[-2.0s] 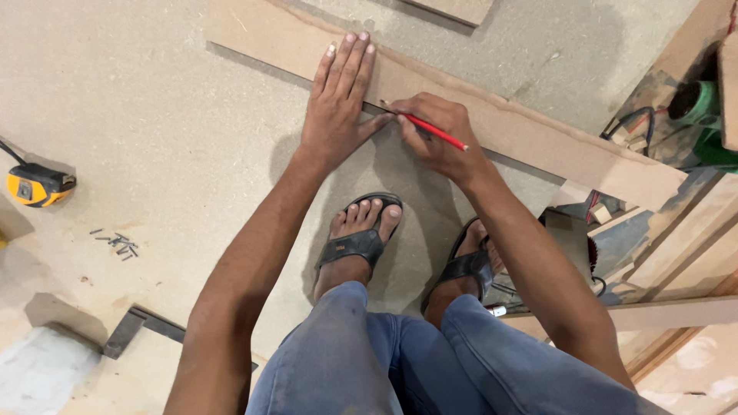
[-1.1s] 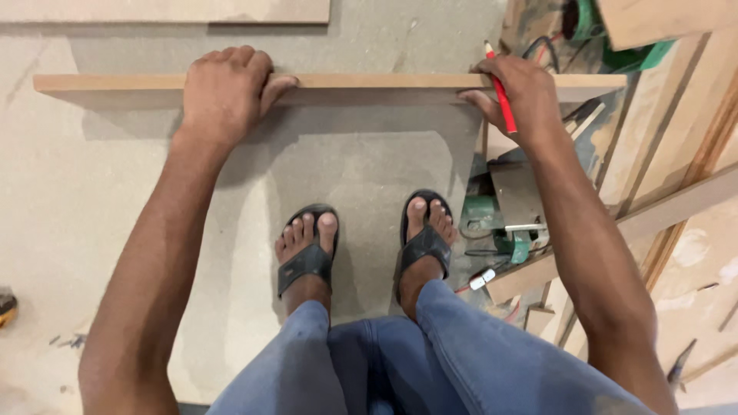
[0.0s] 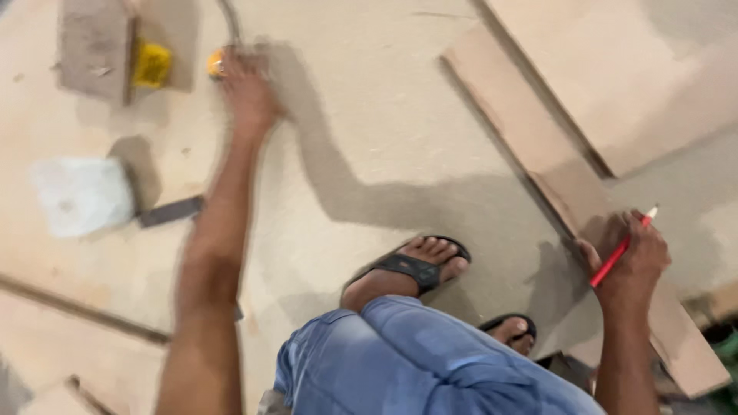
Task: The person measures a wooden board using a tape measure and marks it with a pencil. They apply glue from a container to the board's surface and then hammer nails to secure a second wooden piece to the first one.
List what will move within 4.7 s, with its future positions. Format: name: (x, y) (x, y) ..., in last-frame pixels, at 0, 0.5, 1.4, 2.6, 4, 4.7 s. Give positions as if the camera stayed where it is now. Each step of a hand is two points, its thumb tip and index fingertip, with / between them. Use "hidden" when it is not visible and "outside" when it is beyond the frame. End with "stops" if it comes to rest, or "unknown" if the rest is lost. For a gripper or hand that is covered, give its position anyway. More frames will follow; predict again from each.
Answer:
red pencil: (620, 250) (631, 178) outside (606, 175) stops
yellow and black tape measure: (228, 65) (305, 90) (477, 148) (453, 141) (493, 147) hidden
right hand: (581, 243)/(631, 216) (608, 163)/(630, 140) (719, 213)/(713, 212) (591, 166)/(602, 160) stops

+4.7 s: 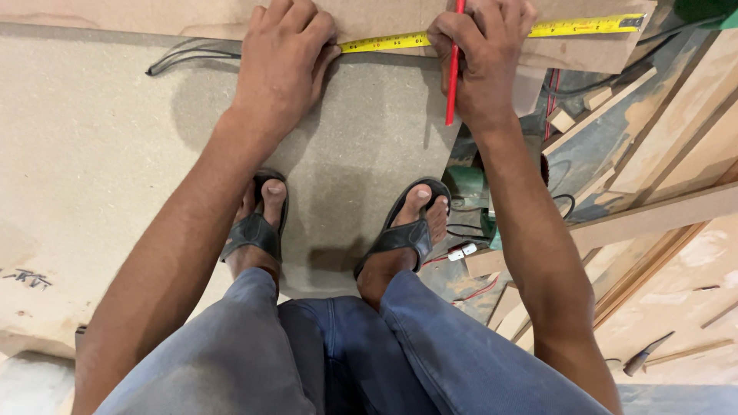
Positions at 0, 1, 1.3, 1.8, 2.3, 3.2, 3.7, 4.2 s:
red pencil: (454, 60) (456, 66) (455, 68) stops
left hand: (331, 48)/(322, 40) (330, 47)/(323, 40) (329, 47)/(323, 39) (330, 45)/(321, 38) (331, 48)/(320, 44) (332, 47)/(325, 41) (337, 46)/(327, 38) (349, 52)/(345, 36)
right hand: (438, 39)/(439, 34) (436, 44)/(441, 37) (433, 41)/(440, 37) (438, 44)/(441, 36) (438, 48)/(438, 37) (443, 52)/(434, 34) (441, 53)/(438, 44) (441, 47)/(441, 42)

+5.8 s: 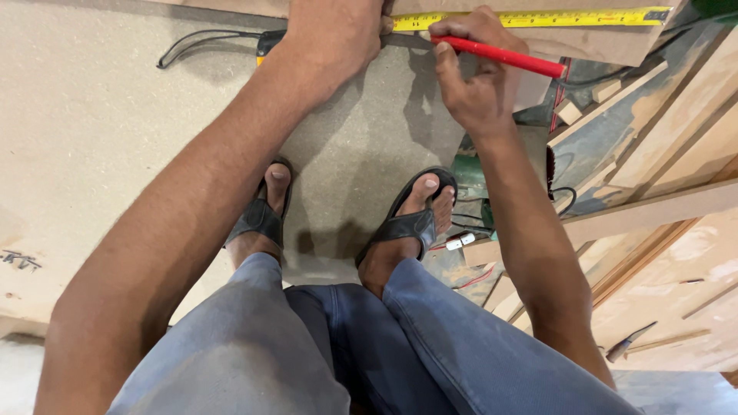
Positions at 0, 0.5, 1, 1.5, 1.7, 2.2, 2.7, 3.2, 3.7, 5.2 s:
red pencil: (494, 54) (491, 58) (490, 57) (493, 57) (493, 54) (494, 58) (512, 49) (516, 62) (513, 54) outside
yellow and black tape measure: hidden (270, 49) (270, 48) (269, 48) (269, 46) (269, 48) (270, 46) (274, 49) (266, 43) outside
right hand: (440, 39)/(443, 31) (441, 41)/(443, 33) (440, 44)/(440, 37) (443, 41)/(442, 32) (442, 45)/(440, 38) (442, 39)/(442, 33) (450, 40)/(452, 40) (455, 61)/(450, 56) (453, 55)/(451, 53) outside

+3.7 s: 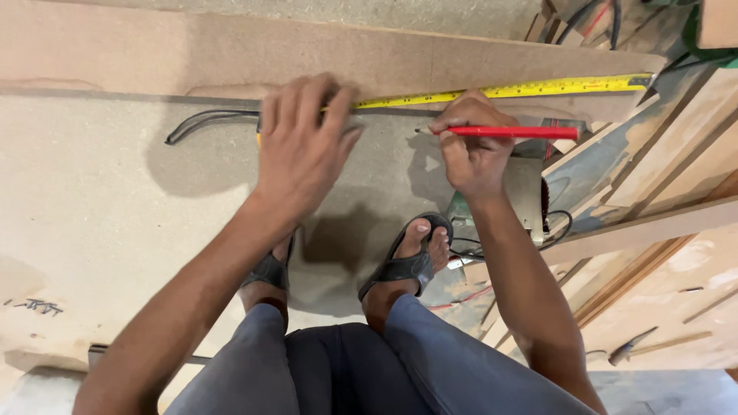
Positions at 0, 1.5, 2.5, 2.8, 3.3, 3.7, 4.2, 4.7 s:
red pencil: (499, 131) (485, 72) (481, 74) stops
yellow and black tape measure: (265, 129) (93, 92) (148, 112) (156, 115) (165, 116) (165, 116) (166, 115) (181, 118)
left hand: (355, 135)/(347, 90) (278, 83)/(274, 58) (342, 61)/(334, 55) stops
right hand: (443, 131)/(440, 128) (468, 54)/(469, 42) (457, 53)/(461, 36) (448, 53)/(457, 39) stops

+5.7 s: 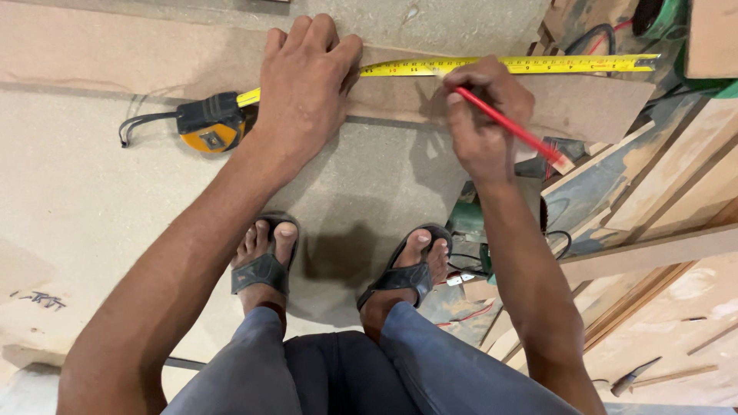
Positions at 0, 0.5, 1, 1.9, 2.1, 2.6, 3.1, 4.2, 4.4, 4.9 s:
red pencil: (505, 122) (493, 108) (490, 111) (490, 114) (493, 112) (494, 116) (487, 125) (488, 125) (518, 113) (447, 190)
yellow and black tape measure: (211, 123) (211, 123) (210, 123) (211, 122) (210, 123) (210, 119) (211, 111) (212, 110) (211, 111) (178, 164)
left hand: (352, 73)/(349, 65) (349, 74)/(346, 67) (346, 73)/(345, 70) (348, 73)/(347, 66) (347, 71)/(345, 67) (341, 76)/(344, 74) (345, 77)/(351, 68) (344, 75)/(350, 66) (347, 80)/(350, 69) (167, 123)/(142, 103)
right hand: (454, 87)/(458, 75) (437, 85)/(439, 79) (435, 84)/(436, 79) (433, 87)/(435, 84) (434, 89)/(435, 87) (440, 89)/(438, 88) (434, 83)/(434, 82) (434, 88)/(434, 85) (454, 96)/(453, 93) (397, 179)/(392, 174)

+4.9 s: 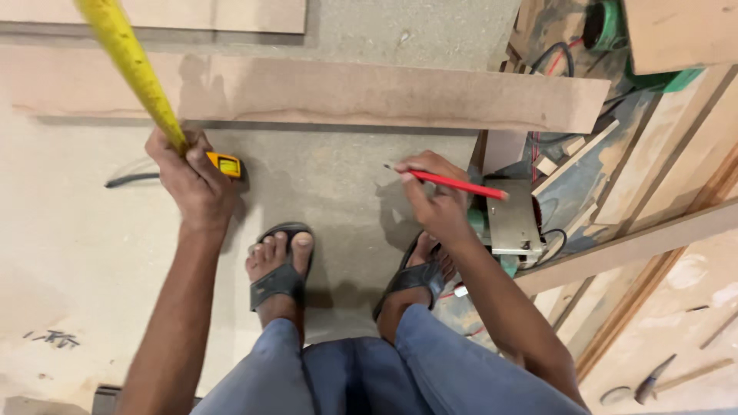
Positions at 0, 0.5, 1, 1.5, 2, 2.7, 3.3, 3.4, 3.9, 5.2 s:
long wooden board: (311, 92) (311, 92) (311, 92) (311, 92) (311, 92) (424, 85) (458, 80) (456, 83) (414, 64) (495, 78)
red pencil: (450, 182) (251, 220) (224, 234) (179, 253) (252, 246) (252, 246) (252, 246) (252, 246) hidden hidden
yellow and black tape measure: (217, 167) (113, 256) (116, 268) stops
green power tool with wooden base plate: (657, 40) (657, 40) (657, 40) (668, 86) (678, 129) (669, 187) stops
small rectangular wooden piece: (504, 150) (504, 150) (504, 150) (504, 150) (504, 150) (513, 142) (562, 193) (579, 191) (585, 144) (492, 47)
left hand: (199, 140)/(179, 123) (126, 236)/(49, 221) (162, 167)/(138, 139) (191, 249)/(170, 250) (191, 160)/(187, 102) (479, 126)/(485, 53) (492, 119)/(511, 42) (491, 118)/(511, 41) (462, 105)/(476, 22) (455, 126)/(463, 59)
right hand: (406, 171)/(401, 167) (276, 244)/(227, 200) (572, 169)/(575, 156) unknown

